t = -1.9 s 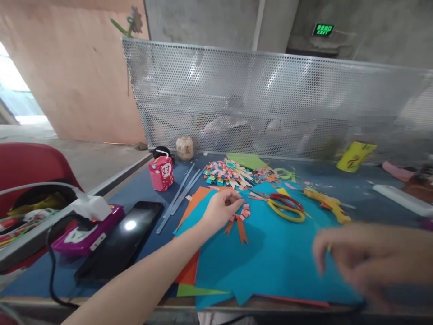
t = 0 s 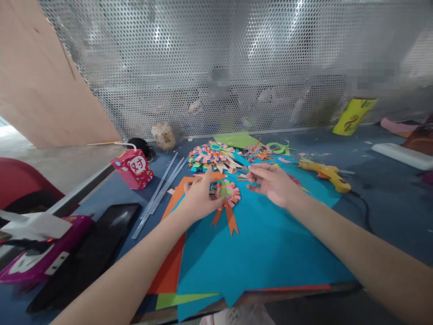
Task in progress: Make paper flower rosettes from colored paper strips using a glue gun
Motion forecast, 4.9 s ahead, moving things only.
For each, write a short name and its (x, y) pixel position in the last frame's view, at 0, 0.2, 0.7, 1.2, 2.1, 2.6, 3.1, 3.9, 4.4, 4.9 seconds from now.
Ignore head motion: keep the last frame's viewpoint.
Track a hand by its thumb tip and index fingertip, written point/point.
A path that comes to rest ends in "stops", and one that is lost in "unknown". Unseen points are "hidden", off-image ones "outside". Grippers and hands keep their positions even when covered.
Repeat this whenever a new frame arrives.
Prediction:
multicolored paper rosette with orange tails: (227, 193) (232, 198) (233, 198) (222, 178) (223, 179) (223, 179) (225, 181) (227, 182) (227, 182) (224, 184)
small blue paper strip: (242, 162) (242, 164) (247, 154) (256, 165) (244, 173) (243, 176) hidden hidden hidden hidden
left hand: (230, 196)/(218, 169) (232, 200)/(224, 172) (236, 198)/(230, 176) (213, 189)/(224, 186) (217, 196)/(227, 191) (221, 196)/(225, 191) (221, 198)/(228, 194) (220, 199)/(228, 194) (221, 198)/(229, 195) (225, 188)/(224, 182)
right hand: (250, 166)/(251, 169) (248, 167)/(250, 171) (257, 163)/(257, 166) (271, 165)/(261, 157) (267, 187)/(253, 180) (268, 191)/(251, 186) (253, 194)/(241, 191) (253, 194)/(241, 189) (252, 196)/(239, 192) (255, 189)/(246, 173)

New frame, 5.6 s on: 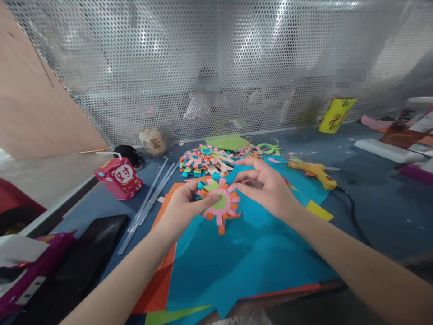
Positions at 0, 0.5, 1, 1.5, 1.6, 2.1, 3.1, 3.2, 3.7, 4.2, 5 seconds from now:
multicolored paper rosette with orange tails: (219, 200) (220, 201) (220, 199) (219, 199) (220, 199) (218, 198) (212, 190) (203, 183) (177, 169) (194, 176) (196, 178)
small blue paper strip: (231, 176) (234, 176) (233, 173) (232, 173) (232, 173) (231, 173) (219, 163) (208, 157) (174, 141) (192, 148) (197, 150)
left hand: (221, 195)/(216, 188) (224, 198)/(217, 190) (221, 195)/(214, 189) (222, 196)/(215, 187) (223, 196)/(216, 189) (220, 194)/(213, 188) (211, 185)/(205, 183) (204, 180)/(197, 180) (180, 166)/(171, 170) (194, 173)/(188, 173) (196, 175)/(190, 174)
right hand: (236, 186)/(235, 166) (235, 184)/(235, 167) (234, 182)/(235, 168) (233, 191)/(233, 174) (234, 193)/(233, 174) (231, 198)/(230, 174) (240, 183)/(238, 169) (240, 187)/(237, 171) (232, 196)/(230, 191) (221, 202)/(218, 191) (247, 167)/(245, 162)

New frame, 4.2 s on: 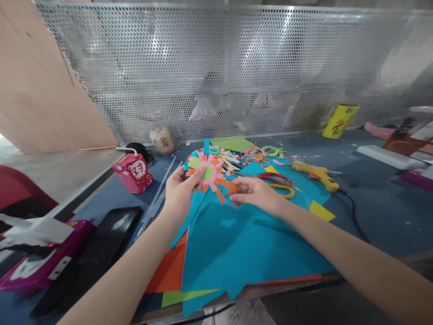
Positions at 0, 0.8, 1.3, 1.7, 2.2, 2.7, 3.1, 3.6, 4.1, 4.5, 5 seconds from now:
multicolored paper rosette with orange tails: (206, 172) (208, 174) (190, 164) (142, 147) (183, 160) (176, 159) (189, 162) (191, 164) (198, 167) (203, 168) (204, 170)
small blue paper strip: (206, 146) (210, 148) (184, 139) (120, 122) (179, 135) (171, 132) (186, 136) (189, 137) (198, 140) (205, 143) (206, 144)
left hand: (208, 169)/(201, 169) (210, 170)/(202, 169) (189, 159)/(180, 162) (144, 143)/(132, 152) (183, 158)/(177, 160) (179, 156)/(171, 160) (187, 160)/(180, 159) (190, 162)/(183, 165) (197, 165)/(191, 166) (202, 167)/(195, 166) (202, 168)/(196, 167)
right hand: (230, 197)/(227, 187) (254, 166)/(253, 161) (322, 142)/(330, 143) (276, 179)/(276, 183) (288, 150)/(287, 134) (284, 165)/(278, 170) (282, 188)/(276, 179) (273, 192)/(274, 203) (265, 207)/(262, 198) (272, 215)/(251, 183) (274, 202)/(273, 193)

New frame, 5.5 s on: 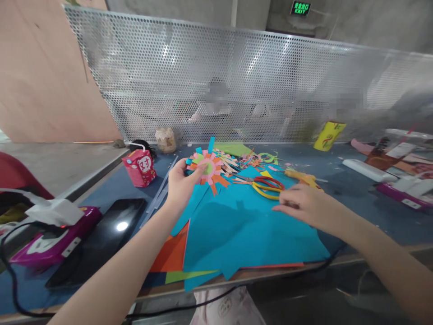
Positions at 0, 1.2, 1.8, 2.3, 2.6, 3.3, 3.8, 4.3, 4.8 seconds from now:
right hand: (275, 209)/(280, 210) (293, 257)/(273, 238) (289, 273)/(275, 250) (354, 291)/(331, 260) unknown

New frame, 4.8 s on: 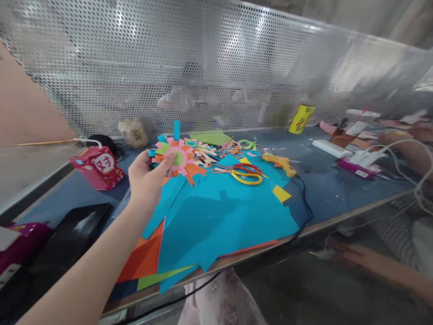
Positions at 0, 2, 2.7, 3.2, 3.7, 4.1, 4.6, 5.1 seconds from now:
multicolored paper rosette with orange tails: (175, 157) (187, 164) (191, 168) (183, 168) (191, 166) (193, 169) (191, 168) (190, 167)
small blue paper strip: (177, 130) (192, 137) (197, 144) (199, 162) (201, 186) (203, 186) (202, 184) (201, 183)
yellow hot glue gun: (281, 162) (281, 162) (280, 161) (277, 139) (242, 140) (234, 139) (229, 137) (217, 130)
left hand: (177, 155)/(169, 156) (187, 160)/(181, 156) (191, 165)/(185, 162) (185, 172)/(186, 170) (186, 182)/(192, 186) (189, 183)/(195, 188) (186, 180)/(194, 185) (184, 179)/(194, 180)

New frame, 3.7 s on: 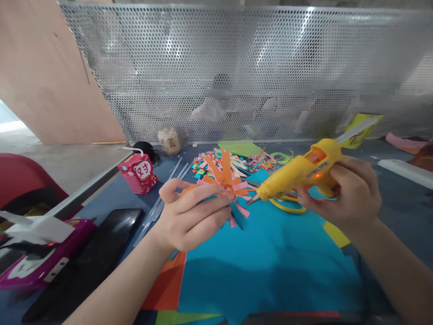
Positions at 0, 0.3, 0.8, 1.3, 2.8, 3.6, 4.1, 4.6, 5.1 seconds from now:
multicolored paper rosette with orange tails: (227, 190) (228, 192) (226, 190) (224, 189) (219, 182) (218, 187) (219, 187) (209, 181) (214, 187)
small blue paper strip: (238, 217) (239, 216) (237, 212) (236, 211) hidden hidden hidden hidden (237, 182)
yellow hot glue gun: (308, 170) (303, 174) hidden hidden (317, 178) (317, 190) stops
left hand: (221, 210)/(226, 214) (223, 210)/(229, 216) (220, 206)/(227, 211) (217, 204)/(228, 205) (212, 192)/(222, 195) (217, 197)/(224, 197) (217, 196)/(224, 196) (209, 189)/(211, 192) (214, 189)/(214, 191)
right hand: (294, 186)/(314, 167) (297, 185)/(318, 162) (301, 186)/(323, 166) (303, 189)/(328, 172) (304, 178)/(321, 177) unknown

